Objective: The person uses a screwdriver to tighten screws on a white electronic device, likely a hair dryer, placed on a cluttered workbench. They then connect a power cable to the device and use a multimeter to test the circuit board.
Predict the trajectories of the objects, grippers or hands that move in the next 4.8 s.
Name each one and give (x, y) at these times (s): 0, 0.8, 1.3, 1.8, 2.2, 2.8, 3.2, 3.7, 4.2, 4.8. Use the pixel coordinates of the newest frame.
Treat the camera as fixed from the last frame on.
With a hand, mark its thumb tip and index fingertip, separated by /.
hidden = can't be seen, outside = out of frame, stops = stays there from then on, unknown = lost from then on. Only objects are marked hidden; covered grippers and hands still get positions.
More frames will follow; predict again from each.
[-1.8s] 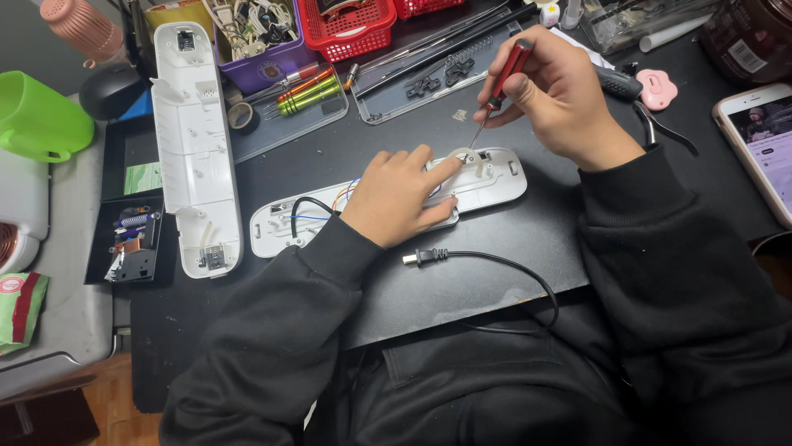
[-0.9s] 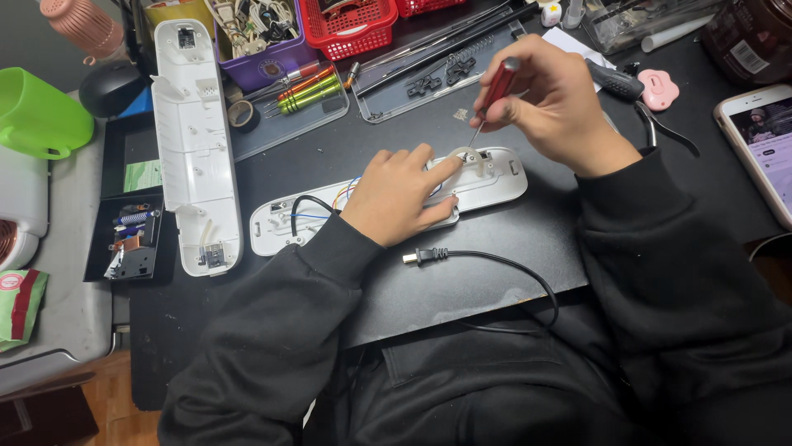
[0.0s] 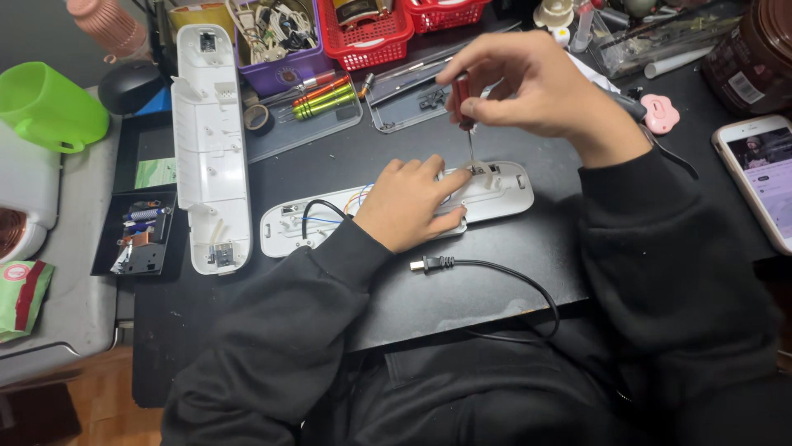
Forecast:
red-handled screwdriver: (467, 114) (482, 112) (480, 117) (485, 113) (482, 115) stops
right hand: (461, 105)/(443, 87) (461, 119)/(466, 84) (474, 117)/(464, 87) (467, 120)/(483, 79) (461, 116)/(460, 88) (463, 119)/(461, 76) (463, 118)/(461, 80) (461, 125)/(474, 79) (477, 106)/(460, 75) (456, 120)/(462, 80)

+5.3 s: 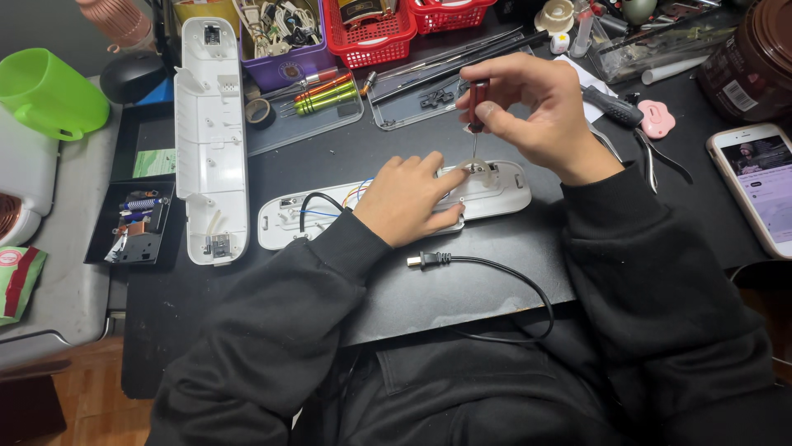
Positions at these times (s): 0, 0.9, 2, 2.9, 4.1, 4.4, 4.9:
right hand: (476, 104)/(465, 79) (474, 106)/(468, 82) (462, 117)/(458, 90) (457, 125)/(466, 83) (462, 117)/(465, 84) (459, 123)/(467, 86) (454, 127)/(474, 87)

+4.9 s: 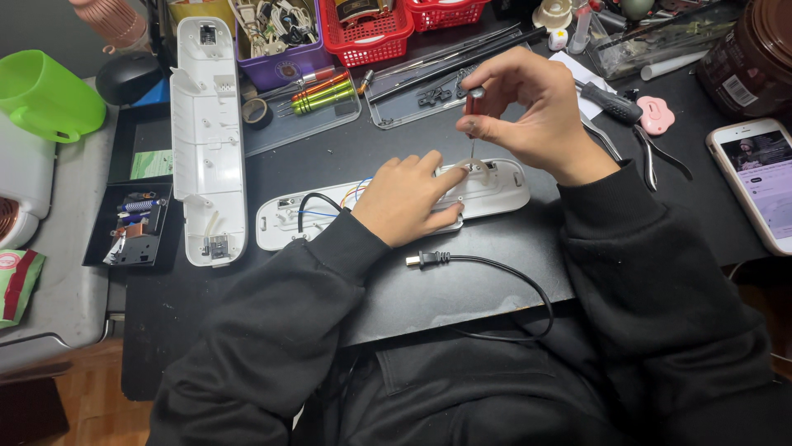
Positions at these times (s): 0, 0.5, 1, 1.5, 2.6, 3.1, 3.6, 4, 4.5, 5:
red-handled screwdriver: (474, 118) (480, 118) (478, 121) (477, 118) (480, 113) (481, 112) (482, 112) (486, 106) (491, 98) (499, 88)
white device base with circuit board and cord: (392, 204) (393, 204) (392, 204) (392, 204) (393, 204) (393, 205) (393, 204) (398, 203) (421, 197) (433, 193)
left hand: (461, 206)/(462, 171) (461, 206)/(459, 172) (461, 206)/(461, 170) (460, 208)/(462, 163) (462, 206)/(462, 166) (461, 207)/(459, 169) (461, 206)/(462, 167) (466, 202)/(464, 165) (491, 190)/(489, 151) (500, 181)/(485, 173)
right hand: (452, 126)/(471, 85) (455, 122)/(470, 92) (475, 103)/(466, 88) (469, 105)/(467, 86) (464, 110)/(472, 84) (465, 109)/(480, 80) (466, 106)/(483, 75) (469, 98)/(485, 70) (479, 78)/(482, 58) (486, 67)/(492, 45)

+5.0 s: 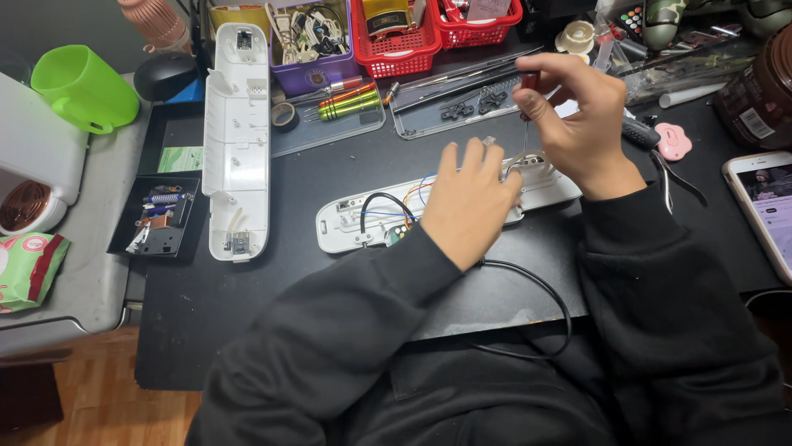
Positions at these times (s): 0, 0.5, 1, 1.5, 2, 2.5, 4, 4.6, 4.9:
red-handled screwdriver: (527, 105) (524, 102) (395, 178) (439, 176) (435, 188) (431, 195) (430, 185) (404, 192) (393, 195)
white device base with circuit board and cord: (453, 203) (451, 200) (442, 204) stops
left hand: (520, 195)/(505, 187) (352, 198)/(354, 190) (358, 220)/(359, 209) (365, 219)/(359, 209) (362, 217)/(357, 210) (364, 213)/(356, 209) (363, 218)/(366, 218) (362, 241)/(359, 239) (366, 244)/(353, 239)
right hand: (515, 85)/(523, 65) (517, 87)/(515, 86) (380, 190)/(369, 179) (402, 213)/(398, 204) (409, 221)/(402, 214) (416, 214)/(395, 201) (416, 202)/(383, 172) (388, 197)/(377, 190) (379, 199)/(371, 193)

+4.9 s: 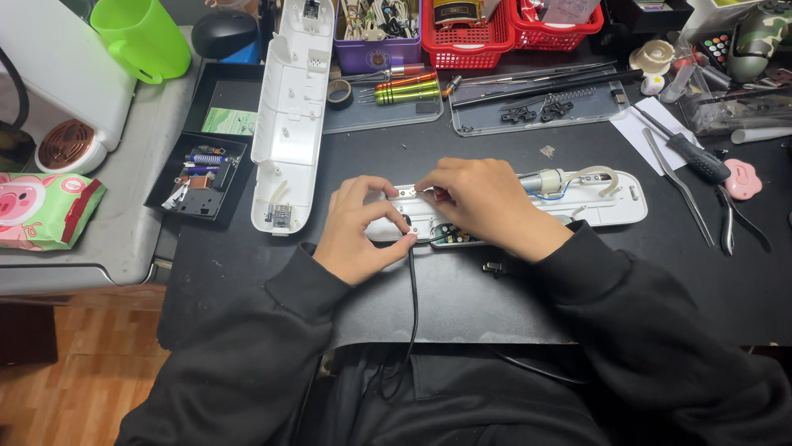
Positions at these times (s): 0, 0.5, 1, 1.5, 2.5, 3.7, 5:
red-handled screwdriver: (448, 195) (442, 198) (441, 200) (441, 197) (438, 200) (474, 103) (431, 144)
left hand: (414, 240)/(403, 233) (416, 234)/(405, 205) (417, 232)/(406, 196) stops
right hand: (433, 196)/(426, 189) (430, 197)/(422, 191) (429, 197)/(421, 193) (430, 196)/(426, 190) (430, 193)/(424, 192) (427, 110)/(431, 114) (423, 161)/(428, 154)

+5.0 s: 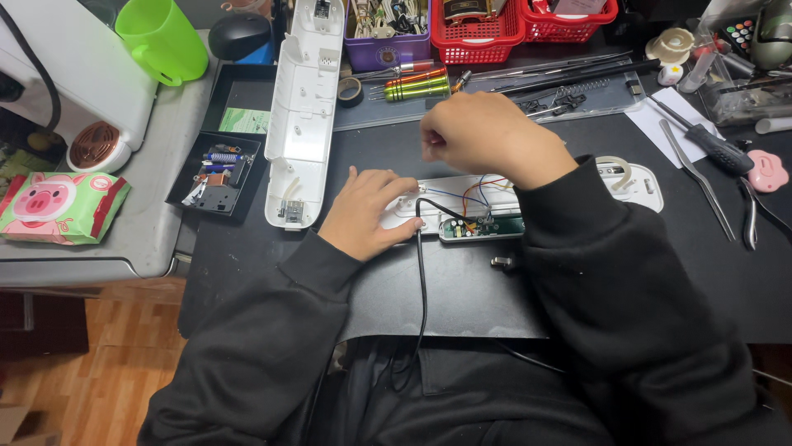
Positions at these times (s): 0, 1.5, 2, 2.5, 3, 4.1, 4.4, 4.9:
red-handled screwdriver: (439, 139) (462, 146) (464, 145) (438, 154) (431, 165) (428, 166) (427, 169) (443, 144)
left hand: (421, 222)/(418, 188) (398, 200)/(419, 191) stops
right hand: (432, 156)/(437, 149) (424, 184)/(428, 171) (423, 183)/(426, 171) (420, 187)/(430, 180) (422, 189)/(429, 182) (418, 188)/(423, 184) (422, 189)/(426, 181) (433, 169)/(434, 158)

